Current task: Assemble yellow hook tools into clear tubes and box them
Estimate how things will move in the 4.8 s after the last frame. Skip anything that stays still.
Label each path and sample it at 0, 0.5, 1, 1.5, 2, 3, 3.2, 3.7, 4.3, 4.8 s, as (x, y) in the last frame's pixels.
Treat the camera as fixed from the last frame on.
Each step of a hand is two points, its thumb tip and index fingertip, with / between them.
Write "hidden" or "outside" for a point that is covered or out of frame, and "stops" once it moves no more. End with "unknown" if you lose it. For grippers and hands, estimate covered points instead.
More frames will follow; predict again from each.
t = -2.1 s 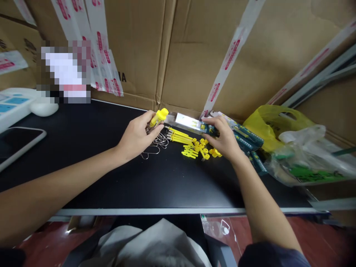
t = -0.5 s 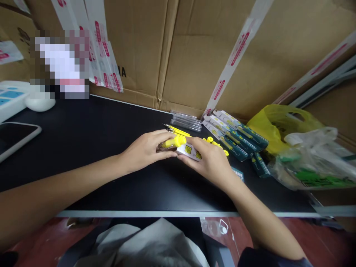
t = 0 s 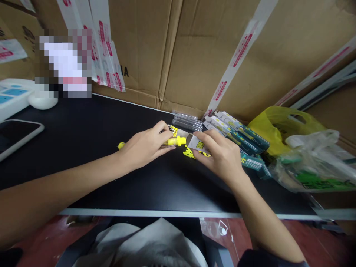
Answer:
assembled yellow hook tool in clear tube: (156, 144) (149, 145) (147, 148) (128, 150) (135, 152) (181, 134) (180, 137) (177, 149) (178, 148) hidden
long white and teal product box: (228, 155) (231, 159) (229, 161) (225, 164) (222, 171) (226, 157) (224, 160) (213, 164) (199, 159) (197, 162)
left hand: (173, 145)/(169, 140) (165, 147)/(174, 138) (164, 152)/(166, 148) (164, 152)/(164, 154) (164, 160)/(188, 146) (164, 122)/(162, 126) (170, 132)/(168, 132) (177, 151)/(172, 148) (176, 152)/(176, 149) (173, 155)/(170, 156)
right hand: (194, 146)/(193, 135) (189, 150)/(188, 142) (186, 156)/(183, 146) (181, 159)/(179, 148) (176, 164)/(172, 158) (197, 148)/(192, 134) (193, 153)/(191, 137) (184, 159)/(185, 151) (180, 160)/(183, 143) (177, 164)/(179, 148)

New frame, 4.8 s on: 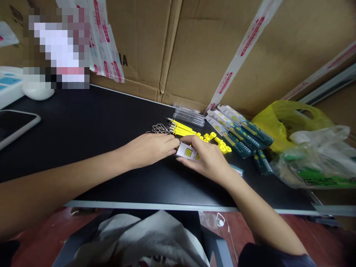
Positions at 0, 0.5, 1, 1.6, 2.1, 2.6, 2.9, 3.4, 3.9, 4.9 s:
long white and teal product box: (199, 156) (199, 156) (200, 158) (201, 154) (198, 157) (199, 152) (201, 151) (199, 150) (198, 150) (197, 146)
left hand: (174, 150)/(170, 151) (179, 149)/(177, 150) (179, 149)/(173, 154) (177, 142)/(178, 144) (175, 150)/(177, 154) (180, 143)/(177, 143) (180, 158)/(179, 146) (173, 141)/(178, 140) (175, 143)/(178, 138) (175, 142)/(182, 131)
right hand: (178, 158)/(180, 142) (180, 159)/(183, 136) (179, 160)/(184, 138) (183, 156)/(189, 137) (176, 160)/(183, 146) (183, 154)/(182, 137) (184, 150)/(182, 134) (186, 150)/(182, 134) (184, 151)/(181, 136) (187, 147)/(185, 134)

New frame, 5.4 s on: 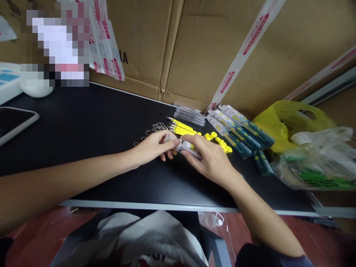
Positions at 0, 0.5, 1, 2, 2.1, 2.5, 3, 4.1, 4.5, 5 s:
long white and teal product box: (195, 150) (197, 152) (197, 153) (204, 163) (204, 163) (204, 162) (180, 128) (181, 120) (163, 96) (165, 88)
left hand: (184, 140)/(176, 144) (182, 143)/(172, 144) (180, 142)/(171, 146) (177, 150)/(170, 153) (178, 151)/(170, 154) (182, 149)/(165, 148) (158, 106)/(149, 111) (165, 119)/(164, 106) (149, 96)/(147, 86) (154, 90)/(152, 80)
right hand: (184, 152)/(181, 139) (181, 154)/(185, 138) (180, 155)/(184, 140) (179, 157)/(179, 145) (178, 157)/(178, 145) (175, 158)/(175, 143) (191, 150)/(197, 136) (233, 109)/(214, 116) (191, 96)/(188, 103) (183, 109)/(180, 108)

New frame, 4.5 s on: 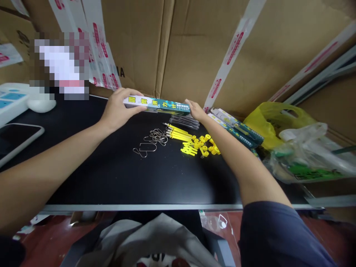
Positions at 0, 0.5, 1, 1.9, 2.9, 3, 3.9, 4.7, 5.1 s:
long white and teal product box: (158, 105) (160, 96) (168, 107) (171, 111) stops
yellow plastic rod: hidden hidden hidden (178, 143) (183, 146) (181, 142) (172, 148) stops
yellow ring cap: hidden hidden hidden hidden hidden hidden (202, 142) (190, 148) (188, 150)
left hand: (146, 105)/(144, 97) (150, 99)/(148, 90) (162, 107)/(159, 102) (170, 148)/(170, 149) (172, 147)/(169, 148) (170, 144)/(168, 147) (168, 149)/(169, 149) stops
right hand: (185, 102)/(182, 109) (178, 114)/(175, 114) (179, 116)/(176, 117) (180, 148)/(179, 143) (183, 147)/(184, 145) (188, 145)/(189, 143) (200, 147)/(198, 141) (191, 152)/(190, 147) (188, 154)/(187, 148)

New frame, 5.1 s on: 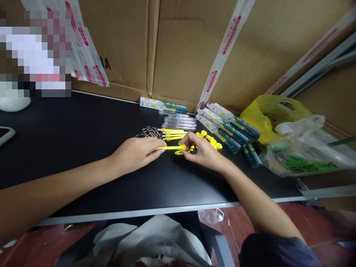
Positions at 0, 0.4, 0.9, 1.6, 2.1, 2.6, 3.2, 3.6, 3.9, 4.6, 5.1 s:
yellow plastic rod: (168, 148) (168, 148) (167, 147) (170, 154) (175, 153) (167, 154) (167, 147) (167, 149) (167, 149) (167, 151) (166, 152)
yellow ring cap: (183, 148) (181, 148) (181, 147) (174, 154) (163, 154) (152, 155) hidden hidden hidden hidden hidden
left hand: (163, 149)/(165, 148) (162, 149)/(165, 149) (164, 149)/(165, 149) (166, 156)/(168, 147) (164, 157)/(169, 151) (160, 153)/(166, 145) (163, 150)/(169, 145) (163, 151)/(168, 146) stops
right hand: (183, 152)/(182, 146) (179, 152)/(179, 147) (180, 151)/(180, 145) (172, 160)/(178, 151) (171, 159)/(177, 154) (171, 156)/(173, 156) (201, 127)/(195, 130) (194, 144)/(192, 144) (198, 140)/(196, 141) (195, 147)/(194, 145) (193, 142)/(191, 141)

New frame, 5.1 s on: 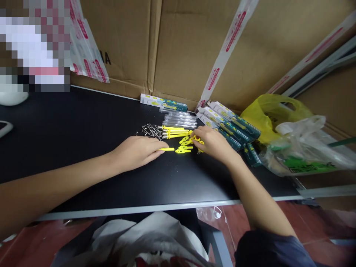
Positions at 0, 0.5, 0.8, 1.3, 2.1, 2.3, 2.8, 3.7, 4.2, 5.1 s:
yellow plastic rod: (166, 149) (169, 157) (171, 161) (175, 169) (174, 170) (174, 168) (170, 150) (162, 153) stops
metal S-hook: hidden hidden hidden hidden (155, 141) (159, 145) (177, 153) (173, 153) (173, 154) (169, 158)
left hand: (162, 151)/(166, 148) (163, 157)/(166, 158) (165, 161)/(167, 160) (165, 167)/(165, 167) (166, 168)/(165, 167) (165, 167)/(166, 166) (164, 151)/(167, 151) (163, 155)/(166, 158) (167, 157)/(165, 163) (164, 156)/(157, 163)
right hand: (194, 140)/(191, 139) (156, 137)/(159, 134) (154, 130)/(152, 126) (147, 133)/(147, 135) (160, 142)/(158, 143) (163, 144)/(163, 144) (182, 158)/(181, 157) (175, 150)/(181, 151) (172, 155)/(178, 154) (169, 157)/(177, 159)

